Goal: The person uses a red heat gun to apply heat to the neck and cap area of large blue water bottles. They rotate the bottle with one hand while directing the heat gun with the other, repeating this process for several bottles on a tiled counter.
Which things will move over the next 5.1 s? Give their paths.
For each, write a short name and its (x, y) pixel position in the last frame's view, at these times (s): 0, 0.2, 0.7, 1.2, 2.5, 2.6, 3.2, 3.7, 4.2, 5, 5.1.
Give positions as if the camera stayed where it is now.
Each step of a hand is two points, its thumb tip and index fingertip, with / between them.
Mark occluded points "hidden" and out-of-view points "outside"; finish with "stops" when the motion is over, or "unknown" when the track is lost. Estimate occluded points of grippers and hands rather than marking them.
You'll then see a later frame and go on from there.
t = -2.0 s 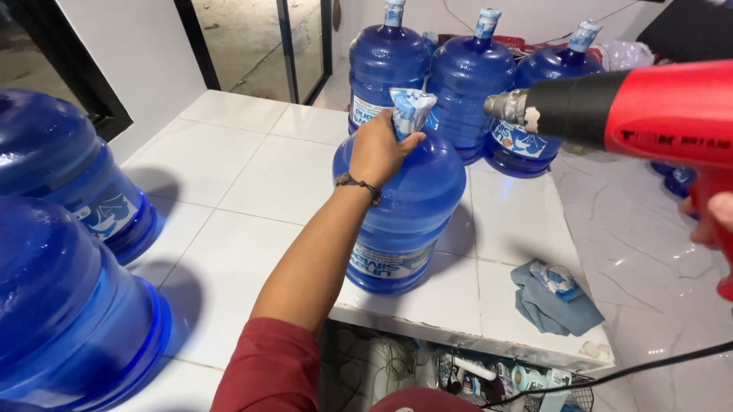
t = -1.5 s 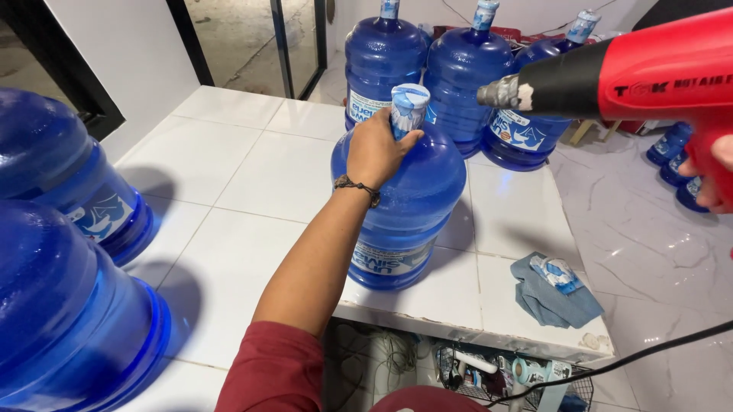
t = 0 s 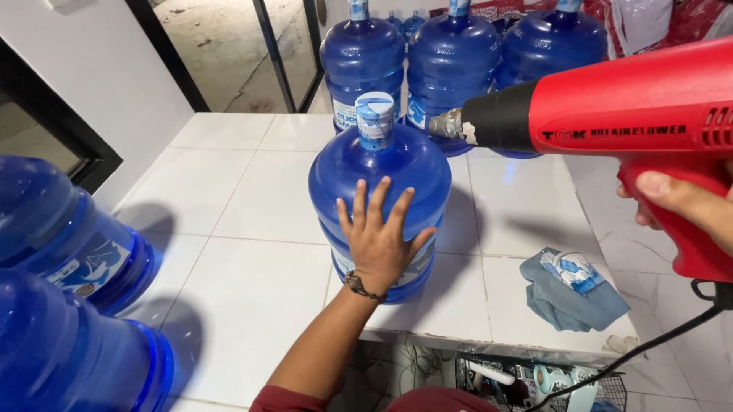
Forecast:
red heat gun: (624, 114) (635, 127) (679, 143) (670, 205) (626, 152) (621, 145) (666, 161) (657, 169) (652, 187) (678, 221) (672, 221)
large blue water bottle: (380, 204) (389, 194) (405, 193) (411, 197) (394, 219) (395, 215) (420, 188) (428, 184) (423, 192) (416, 211) (420, 210)
left hand: (438, 228)/(410, 188) (455, 202)/(443, 184) (508, 230)/(506, 195) (381, 139)/(368, 131) (422, 262)/(397, 215) (425, 256)/(398, 208) (486, 202)/(490, 193) (494, 237)/(503, 219) (405, 124)/(396, 116) (376, 175)/(368, 153) (423, 224)/(388, 175)
right hand: (635, 171)/(627, 175) (640, 185)/(632, 170) (669, 204)/(664, 245) (641, 260)/(625, 261) (676, 220)/(653, 208) (668, 214)/(645, 211) (676, 222)/(658, 219) (639, 220)/(639, 187) (629, 239)/(613, 254) (684, 285)/(671, 253) (684, 286)/(671, 266)

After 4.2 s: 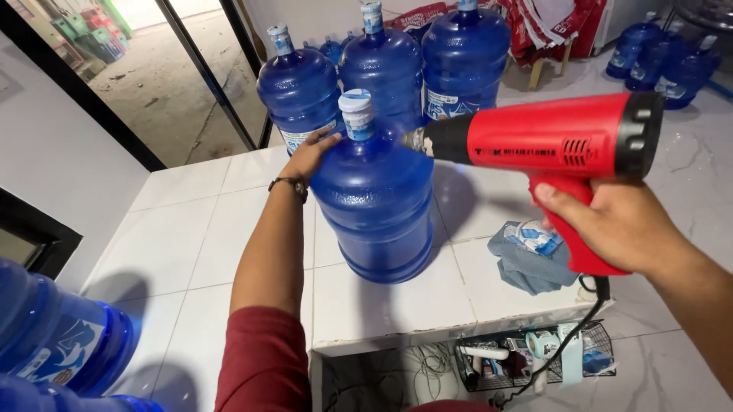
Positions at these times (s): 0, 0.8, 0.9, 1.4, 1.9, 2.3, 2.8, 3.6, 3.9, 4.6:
red heat gun: (550, 140) (582, 163) (579, 165) (557, 151) (566, 137) (578, 123) (596, 156) (604, 176) (584, 166) (609, 120)
large blue water bottle: (374, 192) (367, 211) (367, 209) (377, 192) (389, 178) (388, 179) (392, 186) (379, 202) (380, 197) (406, 168)
left hand: (340, 134)/(333, 129) (320, 186)/(310, 167) (371, 220)/(332, 182) (430, 208)/(381, 175) (450, 183)/(449, 166) (438, 199)/(434, 171) (364, 126)/(348, 117) (400, 212)/(341, 175) (415, 217)/(354, 176) (491, 187)/(489, 156)
right hand: (543, 189)/(538, 206) (599, 217)/(586, 193) (602, 219)/(591, 205) (567, 196)/(556, 199) (559, 175)/(551, 169) (568, 170)/(565, 160) (587, 211)/(580, 188) (606, 231)/(595, 209) (587, 225)/(584, 189) (607, 174)/(604, 185)

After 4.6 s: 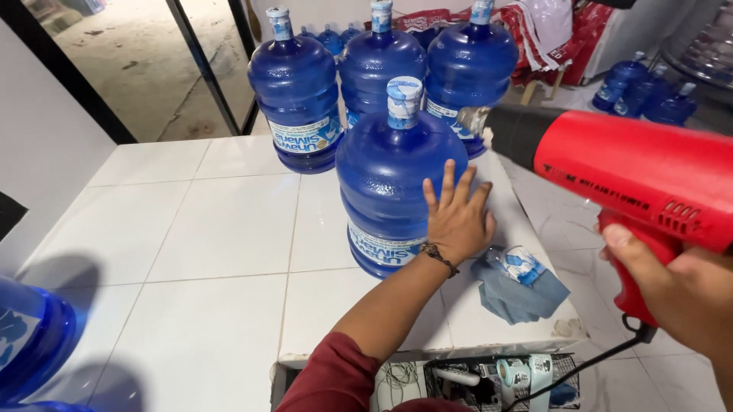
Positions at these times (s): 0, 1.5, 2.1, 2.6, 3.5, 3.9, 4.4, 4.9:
red heat gun: (624, 172) (630, 236) (616, 216) (627, 215) (614, 259) (621, 284) (644, 275) (619, 240)
large blue water bottle: (401, 185) (386, 220) (407, 196) (410, 189) (409, 195) (397, 206) (389, 222) (384, 214)
left hand: (487, 217)/(488, 185) (402, 255)/(353, 186) (470, 202)/(457, 195) (489, 218)/(495, 198) (388, 122)/(389, 119) (360, 148)/(349, 139) (400, 230)/(373, 189) (415, 248)/(381, 200)
right hand: (616, 228)/(608, 238) (611, 295)/(593, 277) (598, 266)/(583, 257) (598, 257)/(589, 266) (579, 304)/(590, 288) (600, 343)/(596, 312) (625, 338)/(635, 286) (599, 293)/(590, 256)

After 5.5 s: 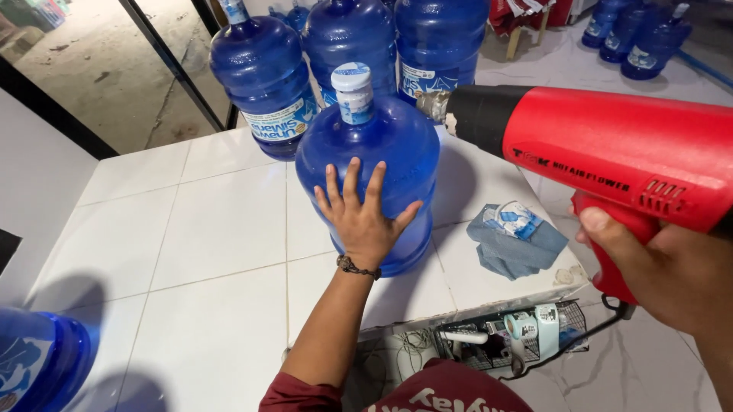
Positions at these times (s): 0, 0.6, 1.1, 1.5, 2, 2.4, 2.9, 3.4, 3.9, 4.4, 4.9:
red heat gun: (613, 154) (616, 201) (590, 208) (561, 216) (539, 212) (622, 228) (613, 289) (467, 285) (478, 189) (469, 179) (485, 178)
large blue water bottle: (370, 177) (383, 164) (389, 171) (387, 174) (390, 175) (391, 174) (388, 166) stops
left hand: (424, 201)/(381, 163) (452, 170)/(432, 149) (408, 184)/(388, 151) (330, 112)/(336, 104) (332, 110)/(337, 111) (331, 110)/(337, 113) (368, 240)/(360, 229) (481, 301)/(500, 288) (501, 193)/(478, 175) (493, 180)/(459, 167) (498, 186)/(485, 199)
right hand: (593, 212)/(582, 224) (584, 252)/(574, 239) (574, 263)/(581, 213) (535, 279)/(540, 226) (513, 273)/(533, 207) (587, 283)/(595, 258) (602, 330)/(576, 309) (494, 313)/(472, 305) (541, 336)/(522, 324) (600, 364)/(580, 356) (589, 319)/(571, 311)

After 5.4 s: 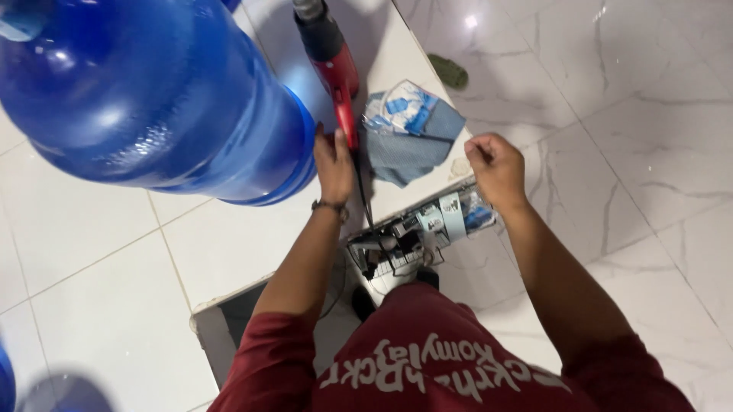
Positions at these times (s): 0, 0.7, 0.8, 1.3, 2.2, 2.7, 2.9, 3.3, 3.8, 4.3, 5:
large blue water bottle: (143, 97) (143, 97) (143, 97) (143, 97) (143, 97) (143, 97) (143, 97) (143, 97) (143, 97) (143, 97) (182, 110)
small cap sticker: hidden hidden hidden hidden (331, 223) outside outside outside outside outside hidden
pale blue sticker strip: (452, 215) (446, 229) (447, 222) (447, 228) (395, 322) stops
left hand: (336, 128)/(319, 123) (435, 251)/(438, 227) (448, 241)/(444, 231) (436, 221)/(429, 225) (299, 274)/(308, 244) outside outside outside outside outside outside
right hand: (469, 145)/(469, 144) (447, 231)/(448, 223) (449, 230)/(448, 222) (453, 222)/(450, 217) (351, 207)/(354, 203) outside outside outside outside outside (323, 143)/(321, 124)

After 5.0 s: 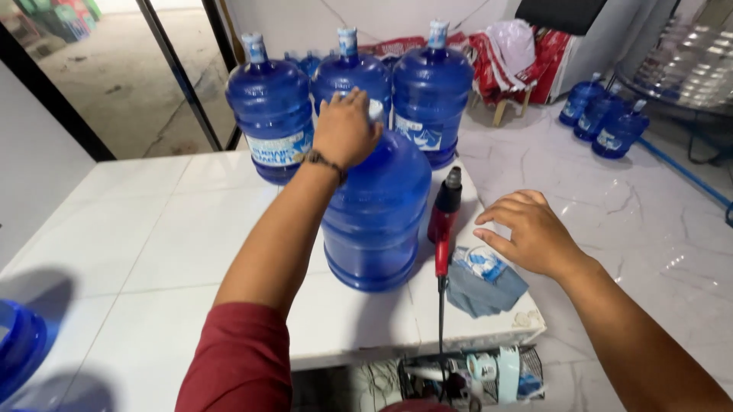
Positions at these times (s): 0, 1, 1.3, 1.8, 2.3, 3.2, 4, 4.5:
large blue water bottle: (373, 200) (380, 194) (334, 215) (214, 214) (198, 204) (182, 148) (185, 125) (209, 136)
small cap sticker: hidden (390, 107) (339, 137) hidden hidden hidden hidden hidden
left hand: (380, 126)/(365, 96) (308, 166)/(316, 151) (245, 220)/(252, 190) (254, 301)/(192, 281) (274, 259)/(200, 284) (236, 183)/(170, 190) (233, 163)/(177, 160) (231, 312)/(221, 307)
right hand: (480, 233)/(479, 224) (418, 202)/(406, 192) (383, 263)/(380, 241) (258, 284)/(281, 235) (324, 299)/(325, 272) (343, 300)/(342, 274) (352, 305)/(349, 275) (355, 280)/(357, 261)

